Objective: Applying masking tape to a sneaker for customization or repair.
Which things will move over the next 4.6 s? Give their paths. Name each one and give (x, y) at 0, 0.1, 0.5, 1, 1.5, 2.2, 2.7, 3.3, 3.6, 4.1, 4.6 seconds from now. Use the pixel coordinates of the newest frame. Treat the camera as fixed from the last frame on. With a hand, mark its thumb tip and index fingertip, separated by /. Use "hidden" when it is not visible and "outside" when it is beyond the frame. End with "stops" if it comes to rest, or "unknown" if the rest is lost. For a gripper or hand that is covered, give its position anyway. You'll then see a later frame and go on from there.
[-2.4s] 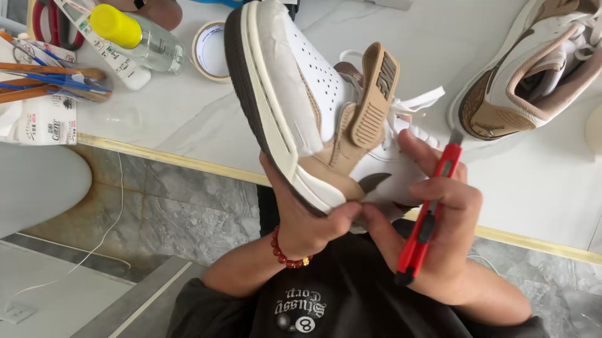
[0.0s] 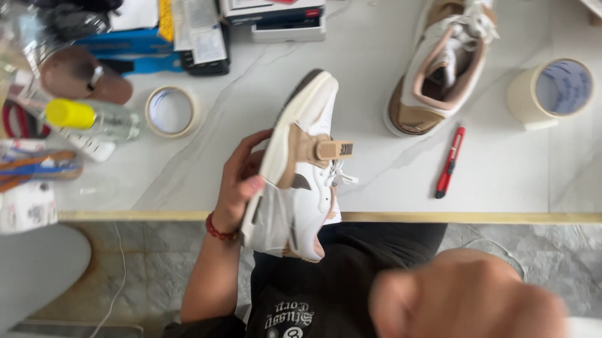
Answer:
white and tan sneaker with masking tape: (296, 169) (274, 171) (71, 227) (138, 233) (150, 228) (274, 219) (272, 221) (280, 229) stops
narrow masking tape roll: (171, 112) (171, 112) (171, 112) (171, 112) (171, 112) (171, 112) (171, 112) (161, 129) (258, 150) (294, 98) (281, 85)
left hand: (267, 183)/(256, 134) (253, 182)/(222, 136) (129, 222)/(90, 264) (108, 269)/(133, 221) (118, 262)/(150, 210) (260, 229)/(257, 180) (256, 209)/(260, 182) (163, 154)/(152, 142) (219, 180)/(230, 149) (267, 132)/(279, 95) (269, 127)/(268, 68)

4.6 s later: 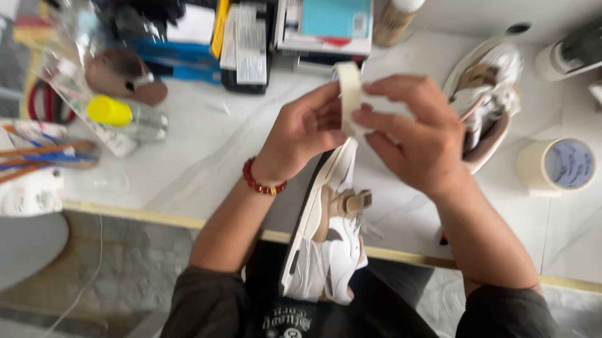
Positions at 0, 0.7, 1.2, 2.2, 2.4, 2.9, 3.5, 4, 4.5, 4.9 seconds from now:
white and tan sneaker with masking tape: (326, 233) (326, 233) (326, 233) (327, 204) (337, 204) (337, 224) (317, 197) stops
narrow masking tape roll: (348, 98) (365, 126) (324, 187) (367, 130) (335, 116) (400, 231) (405, 256) (376, 288) (367, 311) (379, 320)
left hand: (346, 138)/(354, 82) (356, 163)/(350, 148) (303, 209)/(301, 200) (344, 278)/(280, 214) (343, 263)/(284, 197) (282, 241)/(353, 196) (342, 264)/(344, 247) (344, 291)/(346, 280) (337, 284)/(339, 275) (342, 289)/(342, 280)
right hand: (361, 128)/(359, 118) (430, 126)/(453, 137) (415, 209)/(383, 164) (356, 143)/(368, 124) (329, 122)/(344, 111) (396, 234)/(404, 220) (399, 263)/(420, 245) (360, 311)/(373, 281) outside/(365, 267) (364, 306)/(363, 296)

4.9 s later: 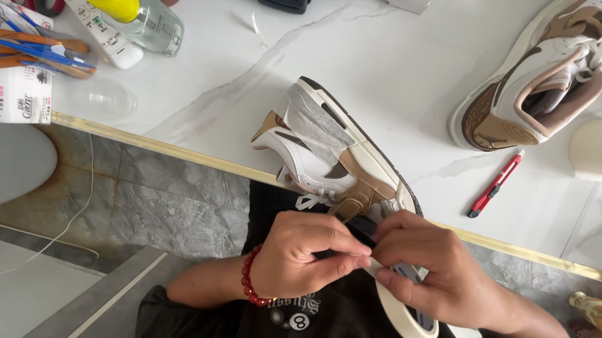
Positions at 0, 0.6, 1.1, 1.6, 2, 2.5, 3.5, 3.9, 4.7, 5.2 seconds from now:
white and tan sneaker with masking tape: (334, 158) (334, 158) (334, 158) (334, 158) (334, 158) (338, 145) (338, 148) stops
narrow masking tape roll: (406, 300) (411, 290) (438, 279) (428, 260) (430, 237) (409, 229) (401, 257) (396, 259) (399, 256) (402, 257)
left hand: (363, 260)/(365, 252) (360, 230)/(363, 215) (368, 215)/(359, 204) (365, 163)/(358, 156) (361, 135)/(359, 123) (364, 134)/(358, 121) (362, 139)/(361, 126) (359, 137)/(359, 125) (357, 143)/(359, 129) (354, 150)/(363, 137)
right hand: (380, 279)/(379, 267) (394, 267)/(385, 274) (404, 261)/(389, 265) (395, 232)/(398, 255) (393, 206)/(415, 236) (392, 218)/(419, 240) (389, 224)/(411, 244) stops

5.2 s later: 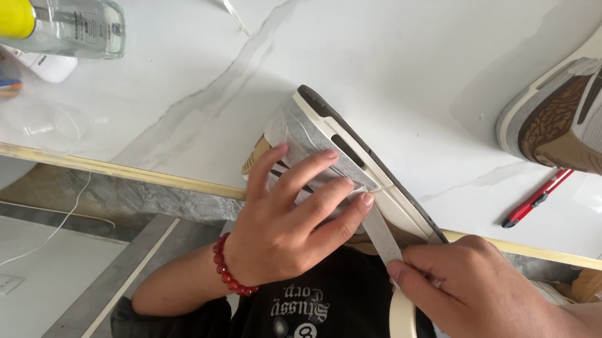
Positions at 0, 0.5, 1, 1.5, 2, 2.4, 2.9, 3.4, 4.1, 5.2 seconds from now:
narrow masking tape roll: (407, 317) (410, 314) (416, 317) (420, 318) (413, 316) (417, 316) (420, 316) (419, 316) (417, 319) (411, 318)
left hand: (353, 209)/(365, 199) (352, 209)/(355, 203) (360, 228)/(357, 192) (351, 201)/(356, 202) (358, 216)/(362, 216) (356, 214)/(361, 217) (358, 222)/(365, 219) (359, 221)/(361, 221) (360, 219)/(367, 211) (361, 227)/(367, 219)
right hand: (397, 274)/(420, 302) (396, 275)/(417, 303) (397, 274)/(417, 302) (399, 273)/(416, 303) (396, 279)/(424, 305) (399, 276)/(421, 301) (398, 276)/(401, 295) (394, 275)/(398, 289) (400, 278)/(400, 289) (398, 280)/(414, 296)

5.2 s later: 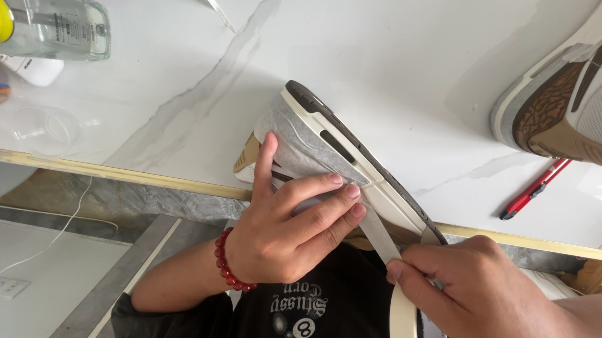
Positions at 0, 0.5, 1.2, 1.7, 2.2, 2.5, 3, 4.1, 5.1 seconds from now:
narrow masking tape roll: (410, 314) (416, 312) (413, 312) (415, 312) (406, 315) (412, 313) (409, 314) (404, 314) (395, 315)
right hand: (397, 276)/(414, 292) (396, 267)/(413, 292) (397, 272)/(410, 288) (398, 272)/(410, 284) (398, 276)/(412, 290) (402, 273)/(414, 289) (402, 272)/(415, 285) (400, 268)/(413, 282) (395, 272)/(409, 277)

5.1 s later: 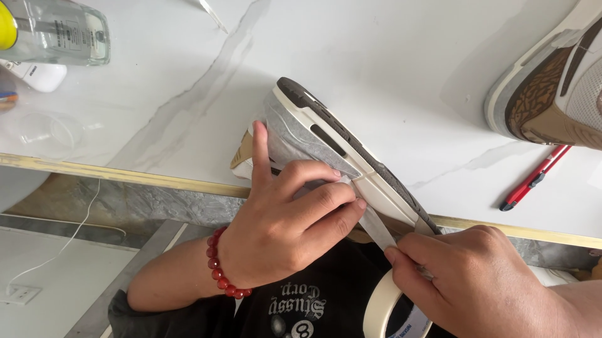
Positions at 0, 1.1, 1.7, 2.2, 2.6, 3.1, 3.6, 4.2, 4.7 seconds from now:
white and tan sneaker with masking tape: (329, 156) (328, 156) (329, 155) (328, 154) (326, 154) (317, 162) stops
narrow masking tape roll: (397, 308) (395, 305) (385, 305) (391, 298) (398, 300) (365, 278) (361, 271) (362, 268) (363, 263)
left hand: (358, 216)/(358, 211) (364, 218)/(353, 214) (361, 221)/(359, 216) (359, 222)/(365, 214) (356, 220)/(365, 215) (356, 221)/(359, 220) (357, 226)/(360, 225) (354, 223)/(360, 224) (351, 217)/(356, 220)
right hand: (396, 265)/(411, 270) (403, 264)/(419, 268) (399, 265)/(417, 271) (407, 260)/(423, 263) (410, 256)/(422, 255) (393, 253)/(393, 238) (381, 242)/(388, 241) (384, 243)/(389, 242) (387, 242)/(394, 244)

